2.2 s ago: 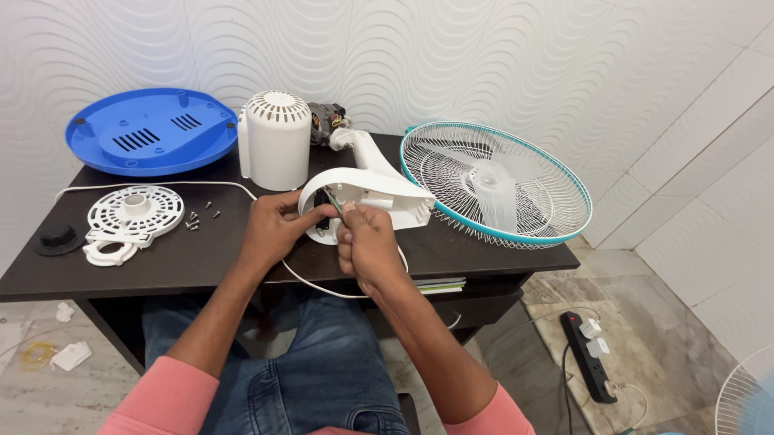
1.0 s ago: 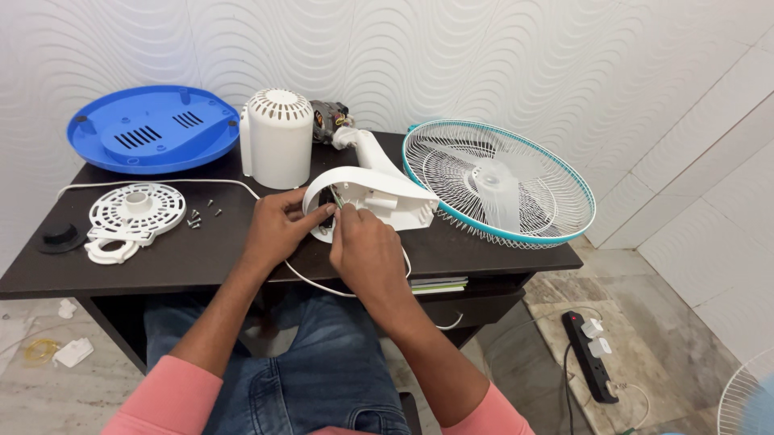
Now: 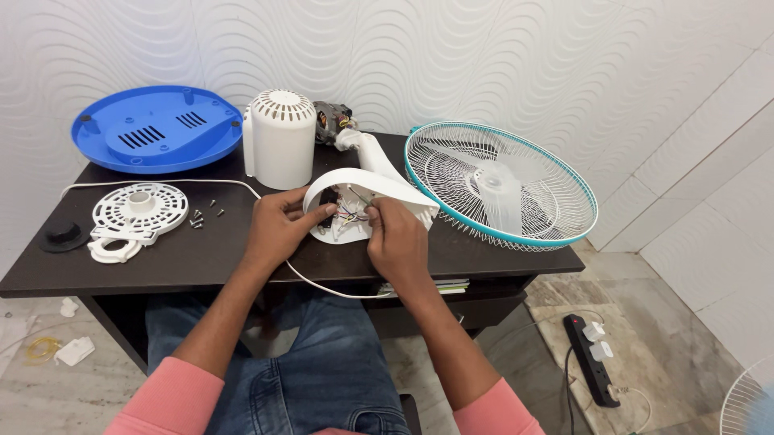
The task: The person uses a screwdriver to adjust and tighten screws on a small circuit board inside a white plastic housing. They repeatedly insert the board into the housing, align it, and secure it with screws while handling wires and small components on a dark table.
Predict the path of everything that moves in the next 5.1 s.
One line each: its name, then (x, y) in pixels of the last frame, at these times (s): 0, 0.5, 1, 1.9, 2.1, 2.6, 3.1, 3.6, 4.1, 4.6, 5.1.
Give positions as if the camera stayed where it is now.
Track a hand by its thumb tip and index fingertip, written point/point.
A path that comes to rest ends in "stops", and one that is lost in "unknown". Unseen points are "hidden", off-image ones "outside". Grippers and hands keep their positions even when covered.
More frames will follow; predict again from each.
green-handled screwdriver: (362, 199) (350, 224) (352, 222) (353, 217) (354, 220) (356, 221) (366, 233) (367, 236) (367, 237) (345, 248) (241, 223)
left hand: (332, 209)/(326, 191) (325, 211)/(321, 186) (332, 215)/(327, 196) (337, 218)/(328, 202) (334, 216)/(327, 201) (338, 217)/(325, 203) (197, 205)/(195, 191) (207, 222)/(206, 215) (210, 221)/(207, 218) (225, 227)/(219, 217) (220, 225)/(215, 214)
right hand: (371, 208)/(374, 210) (346, 233)/(359, 227) (346, 230)/(358, 202) (351, 222)/(357, 200) (350, 226)/(357, 200) (350, 225)/(359, 197) (359, 230)/(367, 203) (361, 225)/(370, 209) (357, 224)/(366, 212) (336, 228)/(336, 213) (244, 225)/(229, 199)

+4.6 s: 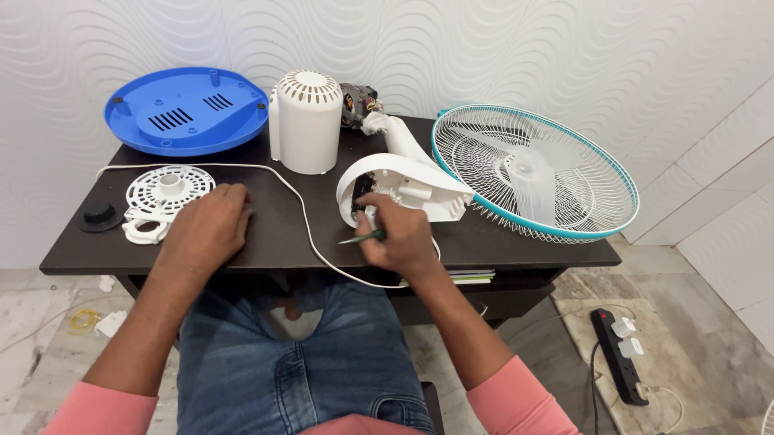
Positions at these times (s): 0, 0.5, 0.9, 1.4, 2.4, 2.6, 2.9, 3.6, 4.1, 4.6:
green-handled screwdriver: (368, 237) (263, 208) (277, 209) (344, 222) (377, 227) (391, 222) (401, 222) (373, 211) (375, 238) (369, 236)
small metal screw: hidden hidden (247, 196) (309, 202) hidden hidden hidden hidden hidden hidden
left hand: (247, 211)/(241, 201) (243, 209)/(238, 198) (247, 199)/(243, 194) (295, 198)/(295, 197) (354, 211)/(343, 192) (354, 211)/(342, 197) (354, 211)/(341, 202) (353, 211)/(341, 205) (349, 208)/(336, 201) (339, 208)/(339, 190)
right hand: (359, 216)/(360, 201) (266, 210)/(252, 183) (266, 213)/(257, 193) (317, 211)/(314, 198) (363, 226)/(369, 219) (375, 222)/(377, 214) (391, 221)/(393, 211) (374, 216)/(382, 208) (363, 225)/(363, 217) (356, 223)/(358, 215)

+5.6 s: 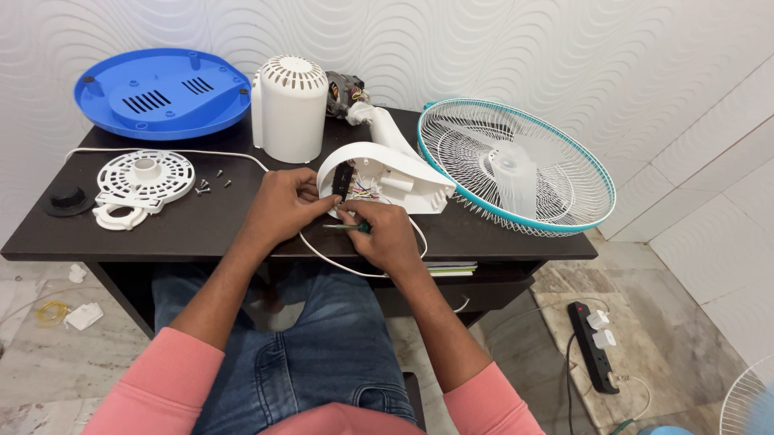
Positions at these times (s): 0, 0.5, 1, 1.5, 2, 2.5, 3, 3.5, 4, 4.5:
right hand: (341, 216)/(342, 205) (339, 216)/(340, 207) (342, 215)/(343, 206) (346, 218)/(346, 208) (345, 219)/(345, 211) (343, 219)/(341, 208) (336, 214)/(336, 206) (343, 217)/(345, 210) (350, 229)/(344, 204) (359, 227)/(364, 211)

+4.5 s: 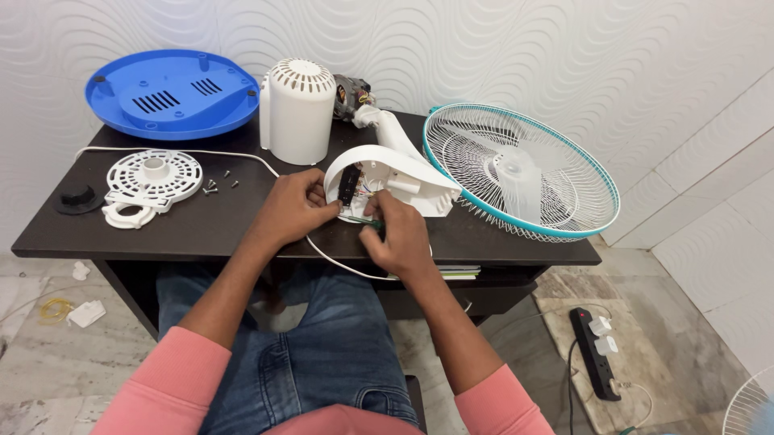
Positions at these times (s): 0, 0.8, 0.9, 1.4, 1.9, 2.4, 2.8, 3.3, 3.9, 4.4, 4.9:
green-handled screwdriver: (368, 222) (373, 211) (370, 212) (368, 217) (368, 216) (366, 217) (364, 215) (367, 219) (369, 223) (361, 215) (356, 211)
left hand: (338, 207)/(331, 194) (342, 216)/(326, 196) (342, 215)/(326, 195) (340, 213)/(325, 195) (342, 225)/(350, 205) (349, 230)/(341, 198) (339, 229)/(330, 207) (348, 225)/(340, 209) (340, 226)/(340, 214) (326, 212)/(319, 196) (336, 217)/(331, 207)
right hand: (367, 228)/(372, 213) (381, 221)/(381, 216) (383, 223)/(380, 219) (378, 225)/(375, 216) (379, 223)/(375, 215) (375, 226)/(372, 215) (373, 225)/(371, 216) (375, 228)/(373, 216) (378, 231)/(375, 219) (344, 218)/(348, 209) (338, 214)/(335, 208)

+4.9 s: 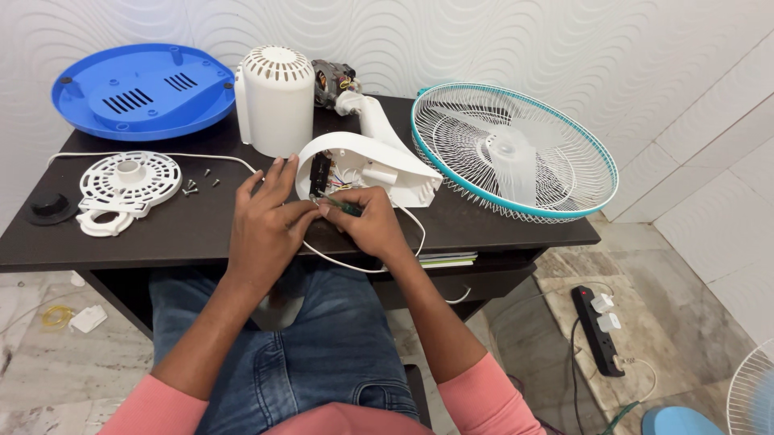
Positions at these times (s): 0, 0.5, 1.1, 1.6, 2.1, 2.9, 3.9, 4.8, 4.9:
left hand: (320, 214)/(314, 204) (305, 208)/(304, 199) (306, 208)/(308, 183) (307, 204)/(305, 193) (310, 199)/(312, 191) (309, 199)/(312, 188) (309, 201)/(287, 175) (314, 210)/(309, 188) (314, 210)/(307, 189)
right hand: (323, 210)/(319, 204) (326, 211)/(327, 206) (325, 212)/(323, 201) (325, 210)/(328, 201) (324, 208)/(324, 197) (320, 204)/(333, 195) stops

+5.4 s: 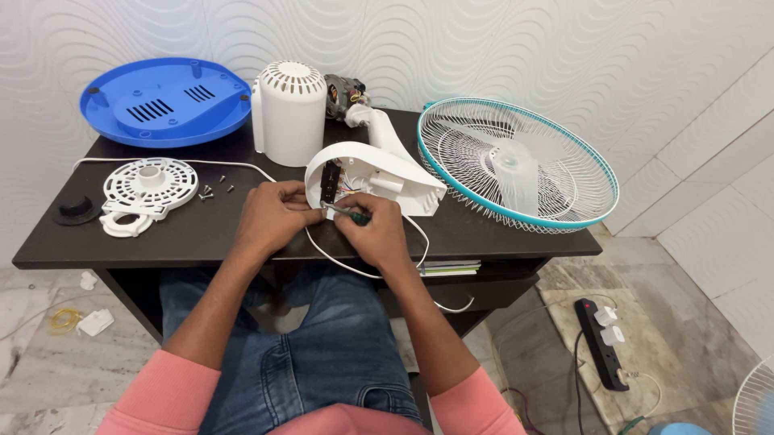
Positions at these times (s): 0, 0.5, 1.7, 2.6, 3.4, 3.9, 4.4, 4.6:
green-handled screwdriver: (350, 214) (356, 226) (350, 227) (346, 227) (339, 229) (351, 223) (373, 227) (375, 226)
left hand: (320, 216)/(315, 196) (319, 215)/(313, 196) (317, 214)/(315, 193) (317, 213)/(315, 194) (318, 212)/(315, 193) (319, 211)/(311, 190) (330, 225)/(331, 209) (330, 227)/(331, 212)
right hand: (337, 217)/(340, 205) (354, 226)/(356, 223) (346, 224)/(347, 228) (343, 227)/(346, 225) (336, 235)/(354, 213) (348, 228)/(355, 227) (366, 224)/(370, 222) (368, 223)/(371, 221)

